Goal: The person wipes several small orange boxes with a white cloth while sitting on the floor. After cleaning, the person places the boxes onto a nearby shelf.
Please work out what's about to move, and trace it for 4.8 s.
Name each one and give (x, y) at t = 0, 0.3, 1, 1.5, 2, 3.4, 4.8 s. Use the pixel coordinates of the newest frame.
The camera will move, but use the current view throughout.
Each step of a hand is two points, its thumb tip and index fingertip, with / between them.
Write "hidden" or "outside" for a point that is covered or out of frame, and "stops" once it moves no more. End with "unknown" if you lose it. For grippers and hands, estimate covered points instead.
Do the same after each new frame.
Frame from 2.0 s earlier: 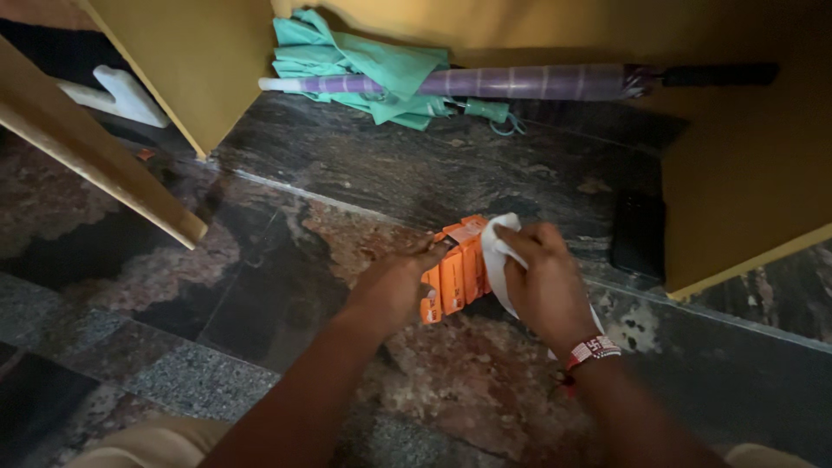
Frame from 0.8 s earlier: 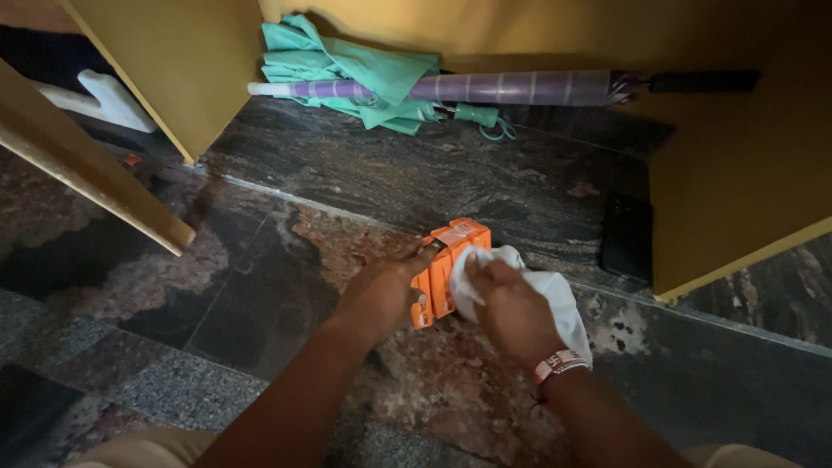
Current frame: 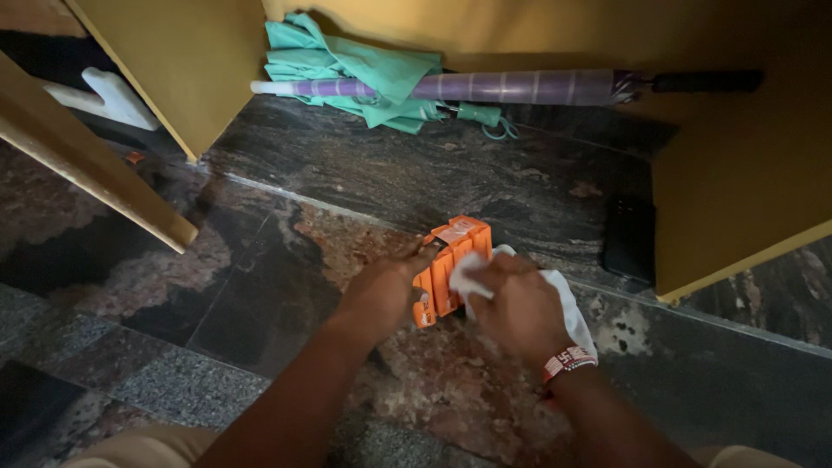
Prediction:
white cloth: (523, 289) (526, 301) (514, 284) (502, 276) (495, 274) (503, 276) (519, 293)
right hand: (480, 301)/(465, 279) (472, 329)/(449, 302) (464, 302)/(449, 275) (480, 291)/(462, 268) (485, 283)/(473, 261) (513, 267)/(500, 248) (497, 292)/(481, 276)

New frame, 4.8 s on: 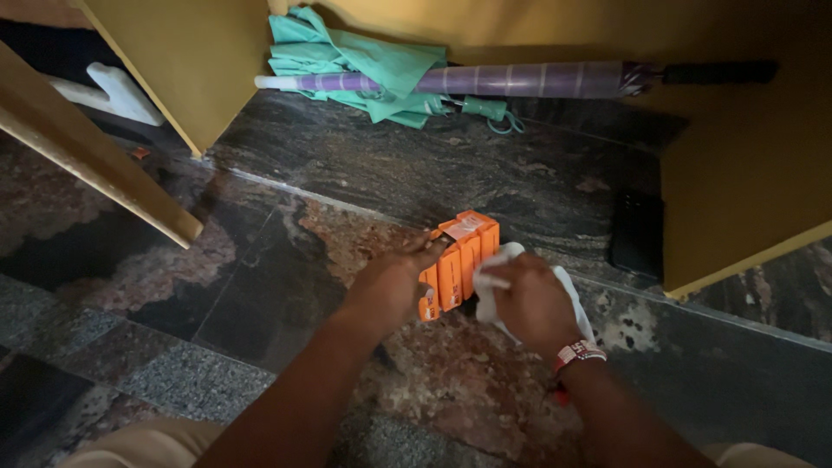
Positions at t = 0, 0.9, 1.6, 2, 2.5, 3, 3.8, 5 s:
white cloth: (523, 289) (531, 294) (522, 287) (518, 284) (503, 279) (500, 273) (523, 299) (524, 290)
right hand: (501, 287)/(484, 271) (477, 310)/(459, 297) (478, 293)/(459, 268) (484, 283)/(464, 261) (495, 277)/(479, 253) (497, 272)/(487, 245) (502, 285)/(493, 269) (478, 291)/(457, 270)

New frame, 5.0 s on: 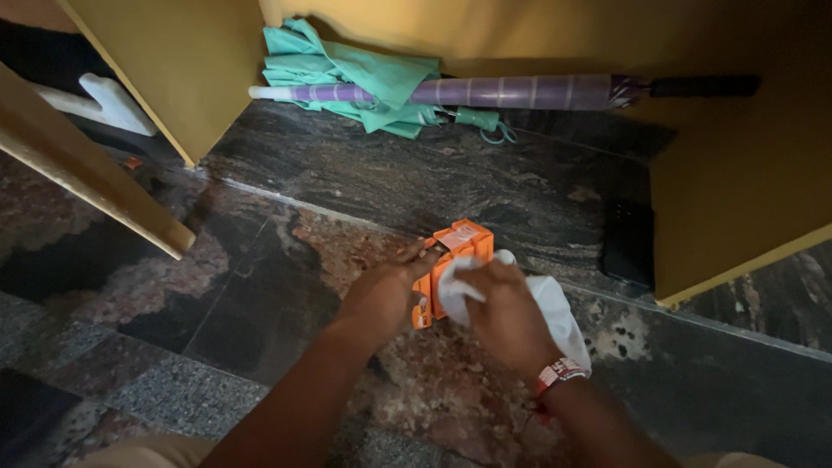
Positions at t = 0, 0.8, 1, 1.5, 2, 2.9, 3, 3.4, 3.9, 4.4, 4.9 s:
bundle of small orange boxes: (451, 272) (457, 265) (453, 267) (454, 269) (458, 269) (453, 272) (448, 272) (429, 280) (436, 278) stops
white cloth: (523, 299) (521, 301) (523, 306) (525, 305) (530, 305) (522, 303) (529, 301) (534, 301) (542, 303) stops
left hand: (416, 299)/(438, 254) (420, 297)/(444, 247) (404, 297)/(437, 245) (414, 296)/(435, 251) (419, 297)/(439, 251) (426, 304)/(431, 251) (428, 307)/(426, 255) (434, 317)/(406, 295) (434, 307)/(411, 255) (433, 315)/(412, 248) (434, 315)/(409, 253)
right hand: (476, 300)/(455, 279) (465, 307)/(441, 284) (461, 327)/(436, 312) (469, 324)/(444, 318) (479, 317)/(459, 295) (492, 283)/(489, 253) (470, 296)/(476, 257) (485, 323)/(447, 274) (473, 300)/(457, 277) (474, 319)/(460, 307) (468, 318)/(450, 303)

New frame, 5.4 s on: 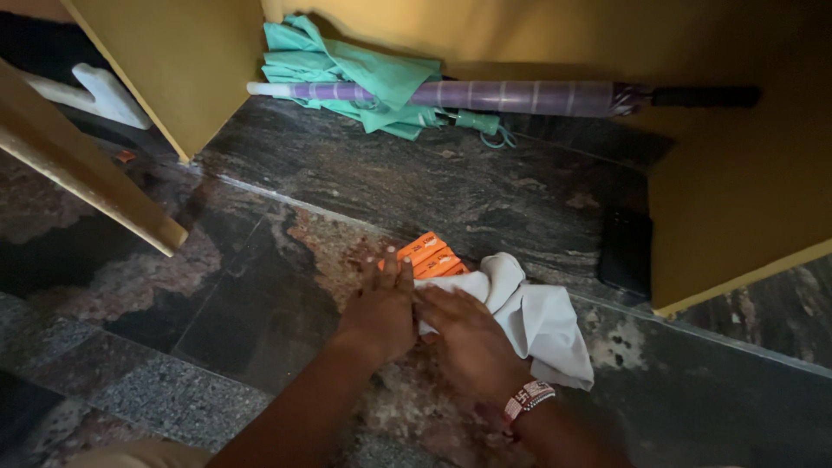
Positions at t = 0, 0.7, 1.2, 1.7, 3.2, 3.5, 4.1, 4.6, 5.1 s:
bundle of small orange boxes: (428, 270) (418, 272) (423, 283) (423, 289) (427, 284) (425, 267) (430, 285) stops
white cloth: (523, 315) (517, 303) (511, 295) (508, 295) (513, 296) (509, 297) (514, 293) stops
left hand: (415, 320)/(404, 257) (401, 310)/(387, 272) (406, 324)/(402, 281) (400, 307)/(399, 289) (403, 318)/(403, 265) (415, 325)/(404, 274) stops
right hand: (432, 334)/(415, 302) (434, 318)/(436, 274) (447, 301)/(442, 265) (439, 296)/(438, 261) (435, 305)/(438, 271) (421, 323)/(417, 292) (452, 297)/(452, 269) (460, 293)/(455, 268) (462, 289)/(450, 271)

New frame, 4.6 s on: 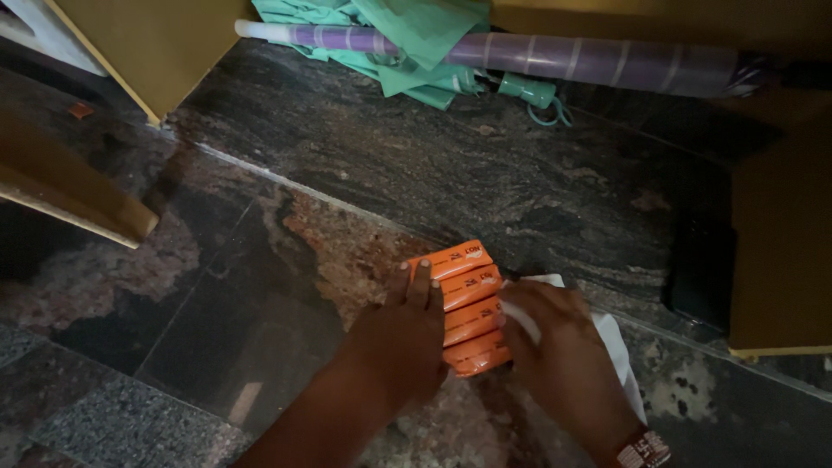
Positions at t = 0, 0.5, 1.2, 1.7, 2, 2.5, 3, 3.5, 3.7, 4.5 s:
white cloth: (577, 333) (578, 333) (581, 338) (584, 339) (567, 340) (573, 331) (576, 334) (563, 321) (559, 328) (563, 338)
left hand: (443, 369)/(430, 286) (444, 368)/(429, 284) (453, 363)/(428, 284) (447, 366)/(429, 282) (451, 362)/(432, 280) (450, 375)/(440, 299) (436, 373)/(442, 323) (452, 339)/(433, 278) (454, 342)/(429, 271) (425, 307)/(407, 249)
right hand: (503, 326)/(498, 293) (508, 324)/(493, 298) (471, 369)/(457, 353) (484, 356)/(472, 340) (510, 313)/(503, 285) (499, 328)/(484, 292) (480, 343)/(466, 299) (495, 329)/(513, 284) (492, 356)/(519, 294) (515, 326)/(527, 289)

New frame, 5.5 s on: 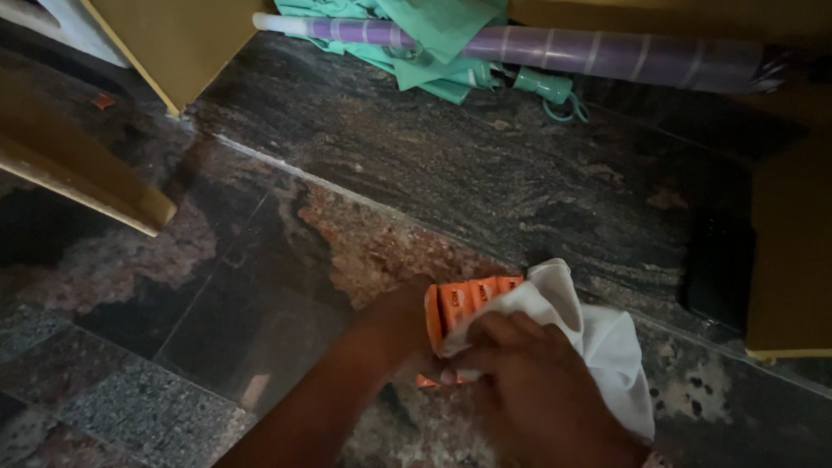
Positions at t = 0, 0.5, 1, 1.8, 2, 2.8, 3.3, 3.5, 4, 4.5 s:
bundle of small orange boxes: (465, 319) (458, 338) (469, 328) (468, 333) (471, 330) (457, 369) (462, 306) (469, 314) (467, 310) (465, 306)
white cloth: (567, 330) (566, 328) (565, 329) (560, 323) (566, 325) (546, 317) (548, 330) (560, 335) (543, 331) (551, 336)
left hand: (442, 377)/(454, 295) (451, 377)/(466, 276) (453, 392)/(463, 283) (458, 389)/(457, 283) (461, 388)/(455, 284) (459, 388)/(436, 286) (459, 392)/(424, 299) (454, 392)/(419, 298) (441, 396)/(417, 302) (428, 392)/(417, 300)
right hand: (483, 390)/(464, 374) (474, 354)/(465, 291) (500, 380)/(479, 330) (508, 347)/(509, 282) (511, 356)/(516, 311) (480, 347)/(466, 289) (477, 362)/(485, 300) (480, 372)/(484, 331) (445, 365)/(438, 315) (455, 402)/(451, 341)

